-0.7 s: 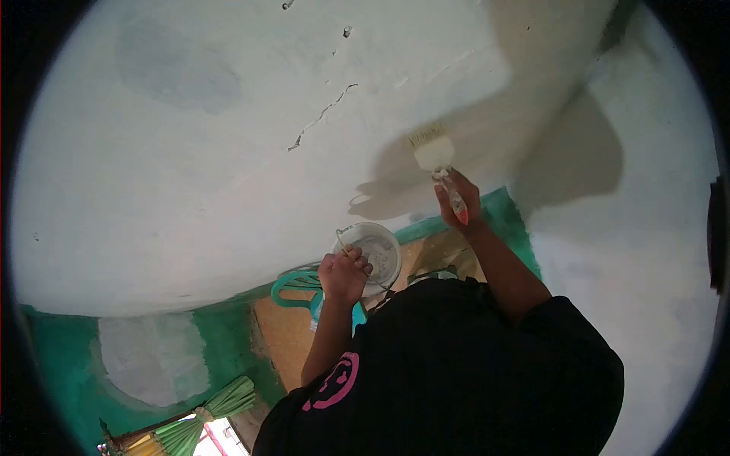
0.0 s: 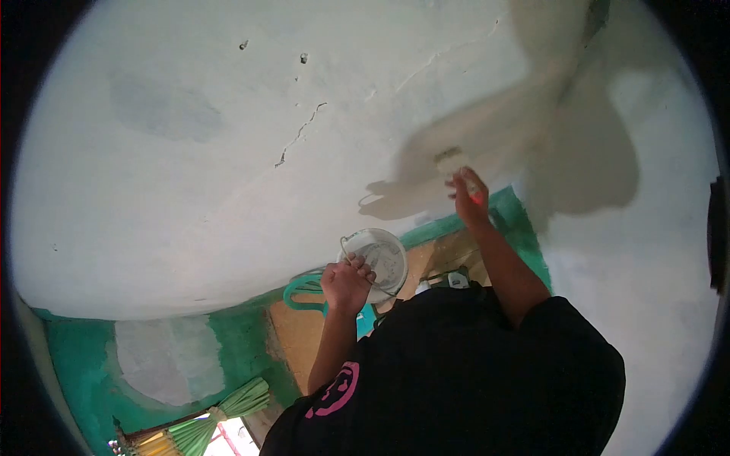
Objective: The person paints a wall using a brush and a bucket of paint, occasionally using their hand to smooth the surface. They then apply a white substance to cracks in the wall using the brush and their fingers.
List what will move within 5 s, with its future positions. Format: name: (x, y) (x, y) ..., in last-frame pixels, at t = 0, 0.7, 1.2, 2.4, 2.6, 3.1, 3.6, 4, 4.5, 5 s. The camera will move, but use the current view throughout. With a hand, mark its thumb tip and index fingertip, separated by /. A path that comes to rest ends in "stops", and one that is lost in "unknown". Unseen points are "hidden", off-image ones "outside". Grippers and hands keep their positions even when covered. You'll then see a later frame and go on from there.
paintbrush with red-tipped handle: (460, 176) (484, 155) (475, 158) (495, 142) (516, 124) (485, 167) (495, 127) (507, 117) (474, 135) (469, 150)
small gray paint bucket: (373, 263) (387, 261) (392, 253) (390, 253) (392, 259) (403, 253) (411, 249) (413, 252) (425, 245) (399, 257)
left hand: (340, 264)/(351, 257) (349, 261)/(362, 256) (355, 259)/(366, 252) (355, 255)/(368, 248) (356, 255)/(369, 249) (366, 250)/(379, 246) (374, 244)/(387, 241) (377, 246)/(389, 242) (385, 243)/(397, 239) (363, 250)/(379, 244)
right hand: (456, 176)/(454, 172) (482, 158)/(477, 154) (475, 162)/(470, 157) (499, 152)/(490, 134) (514, 134)/(509, 125) (484, 167)/(486, 166) (485, 145)/(497, 130) (503, 127)/(505, 124) (474, 142)/(475, 141) (465, 158)/(464, 155)

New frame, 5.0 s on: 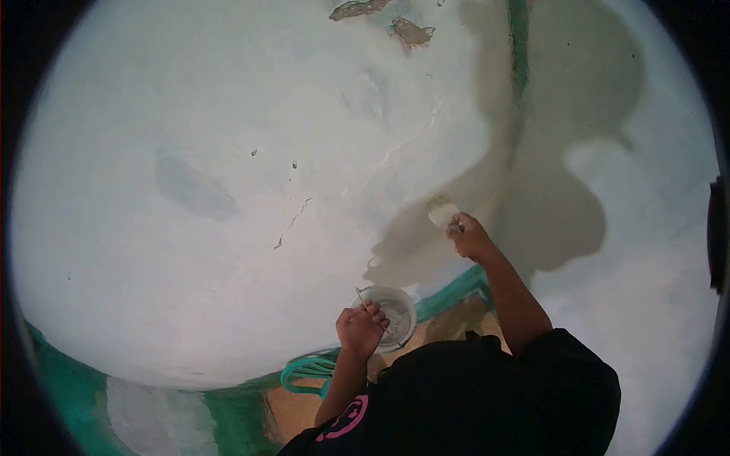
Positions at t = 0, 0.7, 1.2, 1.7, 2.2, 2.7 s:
paintbrush with red-tipped handle: (452, 221) (434, 210) (444, 231) (451, 214) (449, 207) (433, 224)
small gray paint bucket: (386, 317) (369, 319) (372, 327) (379, 314) (391, 299) (402, 296)
left hand: (355, 310)/(369, 305) (337, 316)/(350, 309) (344, 323)/(355, 318) (348, 316)/(360, 311) (359, 304)/(372, 298) (375, 295)/(387, 292)
right hand: (448, 229)/(448, 226) (432, 223)/(433, 215) (440, 236)/(442, 234) (456, 212)/(447, 222) (452, 210)/(450, 224) (436, 226)/(435, 239)

